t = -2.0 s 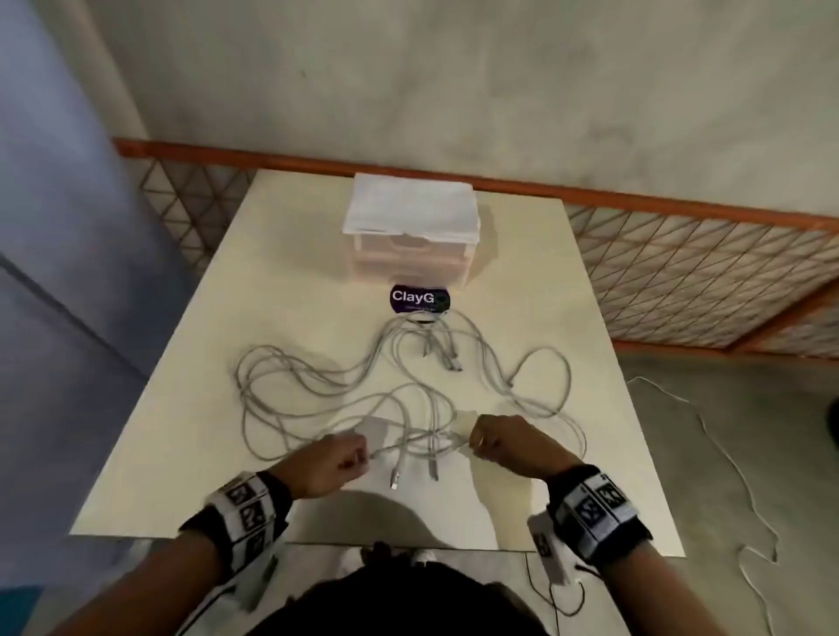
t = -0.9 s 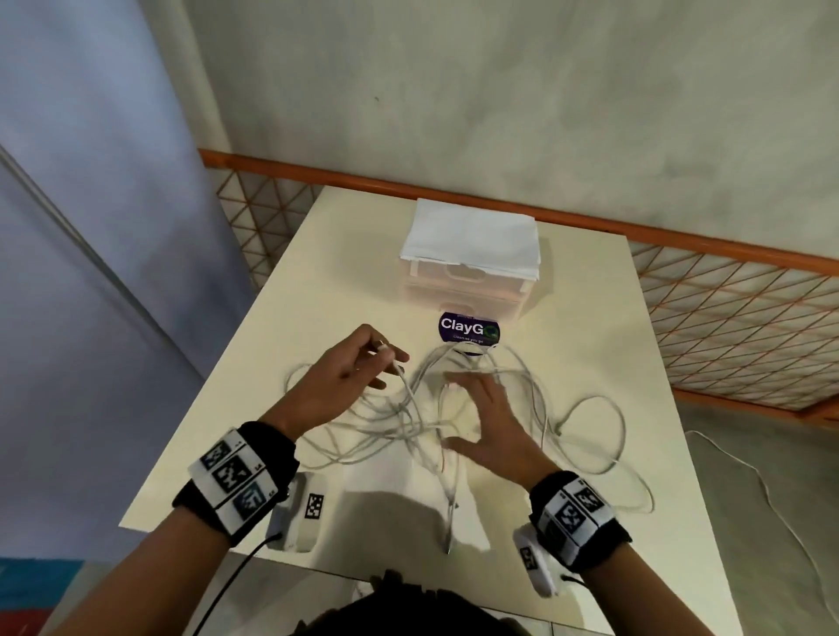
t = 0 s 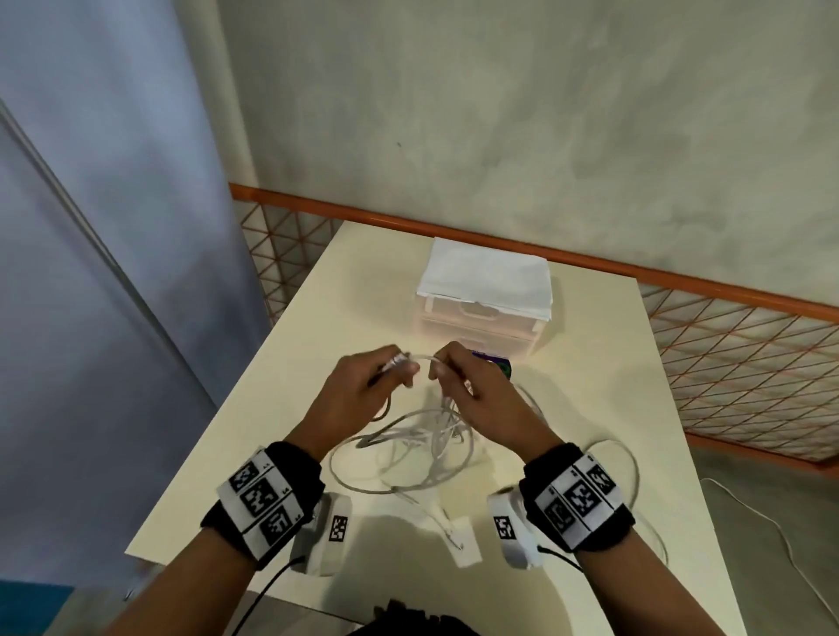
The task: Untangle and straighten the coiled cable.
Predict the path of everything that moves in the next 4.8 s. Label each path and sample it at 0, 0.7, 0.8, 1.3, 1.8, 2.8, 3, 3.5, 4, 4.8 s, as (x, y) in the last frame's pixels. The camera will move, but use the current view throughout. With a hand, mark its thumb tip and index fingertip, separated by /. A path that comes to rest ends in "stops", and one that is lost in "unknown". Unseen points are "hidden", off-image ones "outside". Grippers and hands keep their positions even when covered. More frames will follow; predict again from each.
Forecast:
bunch of white cables: (426, 433) (452, 429) (451, 433) (446, 427) (460, 459) (431, 457) (423, 452) (449, 447) (439, 459) (456, 464)
left hand: (416, 364)/(406, 387) (363, 347)/(357, 319) (427, 375)/(440, 360) (375, 346)/(371, 364) (399, 518)/(400, 542) (397, 398)/(415, 401) (398, 381)/(410, 400) (328, 336)/(335, 355) (406, 367)/(401, 382) (432, 384)/(443, 395)
right hand: (434, 365)/(438, 380) (473, 383)/(465, 391) (455, 374)/(451, 387) (517, 375)/(506, 393) (551, 516)/(563, 543) (412, 407)/(419, 411) (409, 407)/(416, 421) (473, 434)/(474, 455) (426, 388)/(425, 412) (435, 400)/(431, 408)

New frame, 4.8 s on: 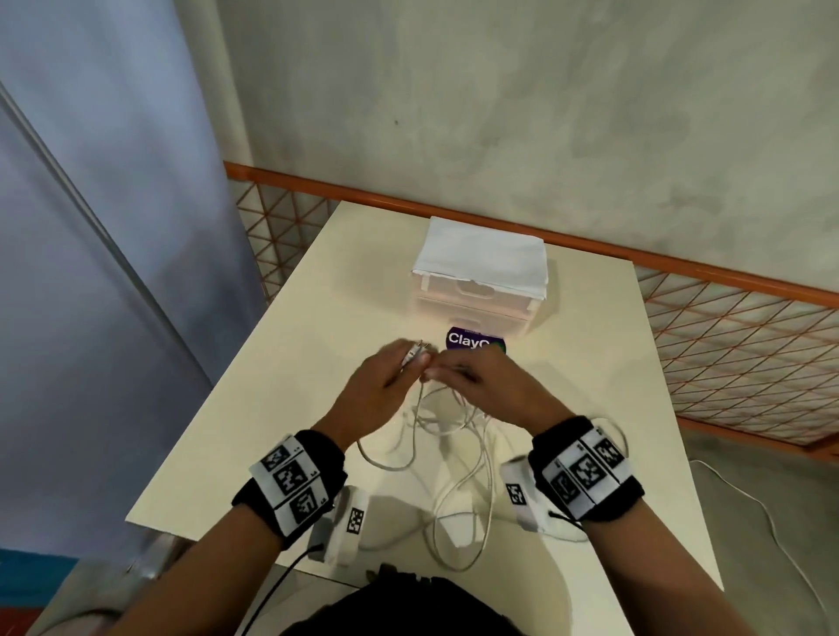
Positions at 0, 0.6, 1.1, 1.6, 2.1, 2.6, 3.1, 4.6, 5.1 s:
bunch of white cables: (448, 433) (472, 408) (488, 451) (495, 435) (500, 435) (452, 439) (462, 434) (483, 470) (448, 468)
left hand: (425, 355)/(436, 366) (363, 344)/(355, 354) (394, 467)/(377, 488) (381, 410)/(372, 441) (383, 368)/(393, 387) (323, 327)/(327, 356) (327, 327)/(328, 343) (391, 459)/(384, 490) (371, 397)/(353, 421)
right hand: (428, 371)/(425, 379) (515, 364)/(508, 377) (548, 438)/(560, 460) (470, 472)/(466, 454) (396, 400)/(396, 407) (477, 424)/(492, 450) (509, 402)/(523, 429) (540, 491)/(539, 481) (443, 431)/(440, 424)

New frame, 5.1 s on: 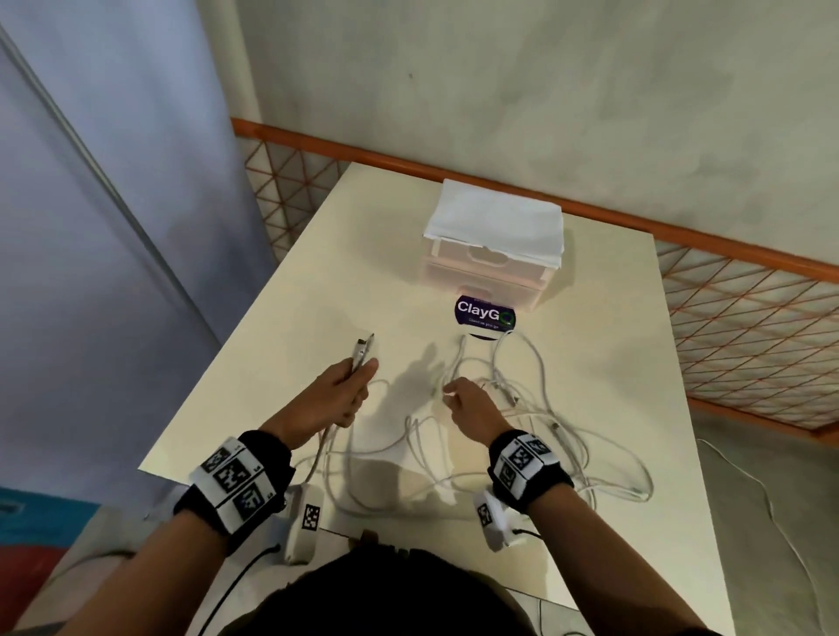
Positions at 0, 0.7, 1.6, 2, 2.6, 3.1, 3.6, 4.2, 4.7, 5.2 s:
bunch of white cables: (452, 433) (487, 401) (475, 422) (485, 433) (474, 445) (446, 445) (454, 434) (456, 426) (472, 432) (477, 437)
left hand: (378, 360)/(359, 382) (380, 302)/(389, 327) (363, 301)/(358, 324) (373, 387)/(367, 388) (385, 438)/(363, 432) (404, 380)/(372, 380) (458, 338)/(453, 365) (345, 278)/(346, 308) (442, 364)/(437, 377) (431, 368)/(425, 378)
right hand: (449, 397)/(446, 391) (412, 410)/(413, 420) (548, 371)/(562, 413) (584, 422)/(602, 450) (557, 443)/(542, 433) (496, 388)/(493, 385) (462, 310)/(486, 302) (549, 413)/(559, 442) (540, 349)/(537, 381) (565, 365)/(587, 420)

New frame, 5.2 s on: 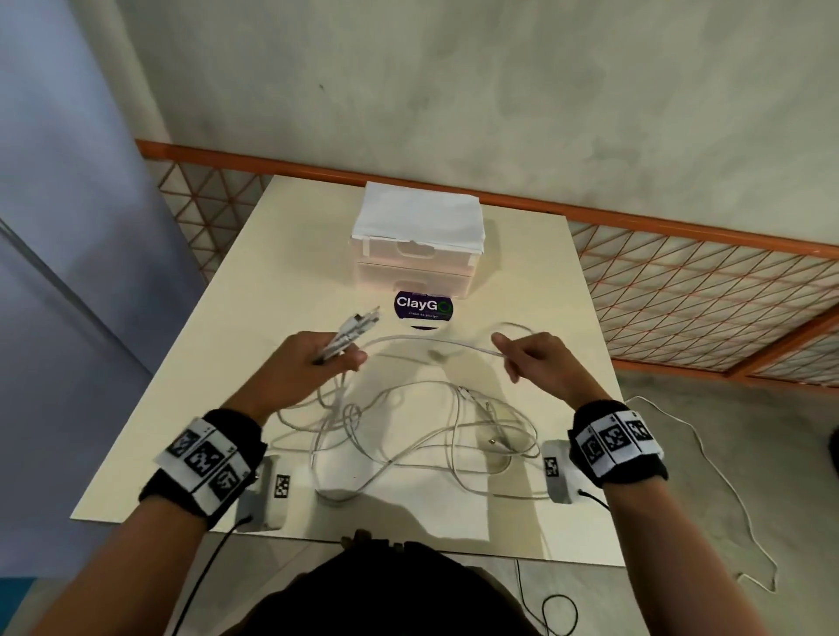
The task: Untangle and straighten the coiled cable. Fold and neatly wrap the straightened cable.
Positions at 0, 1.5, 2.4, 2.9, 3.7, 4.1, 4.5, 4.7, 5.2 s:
bunch of white cables: (419, 413) (388, 404) (388, 404) (372, 390) (390, 367) (378, 273) (376, 245) (396, 238) (375, 355)
left hand: (368, 356)/(363, 365) (369, 317)/(382, 355) (386, 336)/(382, 366) (363, 283)/(371, 316) (379, 340)/(369, 351) (308, 222)/(301, 257) (262, 228)/(259, 258) (293, 251)/(283, 280) (306, 229)/(304, 273)
right hand: (491, 335)/(516, 381) (387, 309)/(377, 299) (388, 308)/(393, 310) (361, 323)/(368, 285) (381, 332)/(393, 342) (412, 370)/(441, 382) (513, 307)/(542, 317) (519, 289)/(546, 285) (332, 362)/(328, 306)

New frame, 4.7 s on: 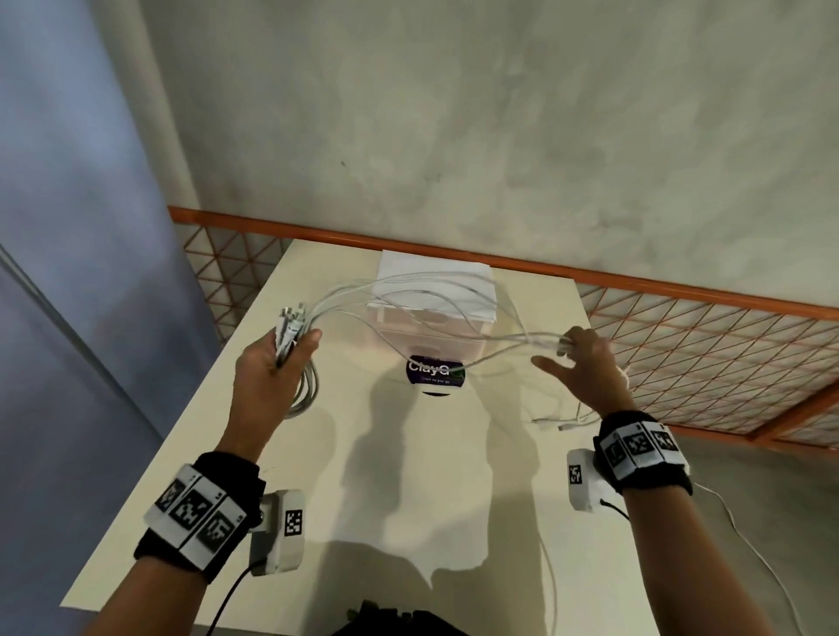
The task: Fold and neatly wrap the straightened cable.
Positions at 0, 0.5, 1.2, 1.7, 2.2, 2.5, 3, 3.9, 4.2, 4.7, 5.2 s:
bunch of white cables: (413, 315) (391, 441) (439, 443) (444, 411) (419, 413) (420, 415) (371, 426) (397, 386) (409, 402) (413, 384) (390, 375)
left hand: (313, 331)/(301, 358) (328, 314)/(325, 358) (355, 379)/(372, 389) (349, 328)/(350, 369) (384, 356)/(401, 379) (392, 356)/(402, 381) (321, 315)/(342, 336) (396, 357)/(399, 390) (404, 374)/(413, 420) (403, 378)/(390, 424) (392, 351)/(403, 383)
right hand: (533, 363)/(560, 360) (348, 448)/(345, 384) (384, 392)/(408, 417) (429, 352)/(430, 386) (394, 369)/(397, 406) (391, 368)/(392, 409) (366, 423)/(382, 469) (411, 389)/(443, 411) (426, 350)/(460, 380) (442, 328)/(468, 358) (399, 375)/(396, 393)

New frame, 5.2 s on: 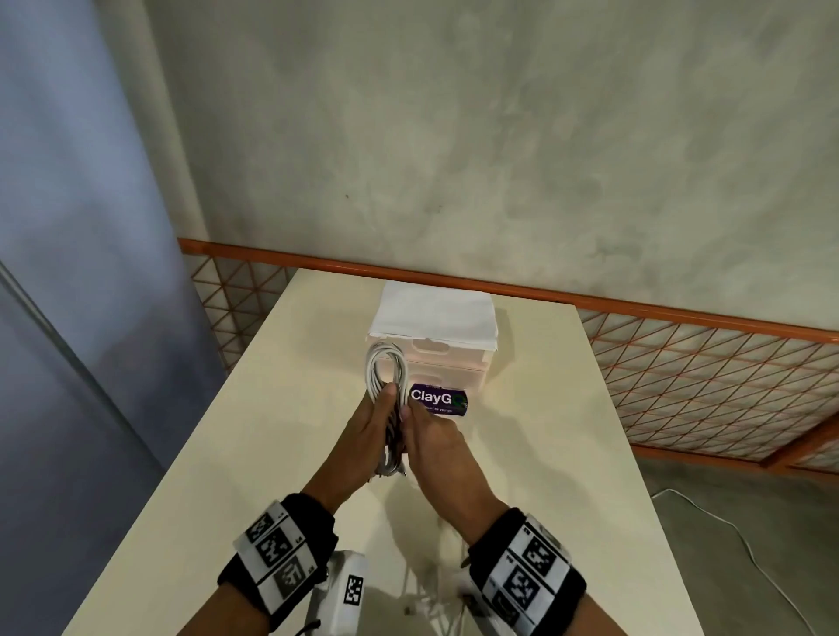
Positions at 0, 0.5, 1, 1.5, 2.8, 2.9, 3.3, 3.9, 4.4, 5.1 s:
bunch of white cables: (391, 409) (392, 414) (347, 399) (350, 407) (417, 452) (417, 451) (418, 451) (422, 451) (407, 432) (403, 426)
left hand: (393, 385)/(404, 417) (408, 394)/(431, 402) (335, 356)/(353, 378) (355, 358)/(361, 390) (415, 412)/(418, 467) (420, 426)/(418, 464) (433, 438)/(420, 469) (427, 434)/(417, 474) (404, 401)/(404, 436) (424, 414)/(430, 408)
right hand: (400, 409)/(397, 427) (407, 436)/(409, 375) (355, 442)/(362, 442) (424, 444)/(432, 465) (412, 394)/(439, 416) (412, 398)/(434, 418) (406, 396)/(429, 411) (429, 393)/(443, 399) (445, 397)/(428, 385) (424, 410)/(408, 369)

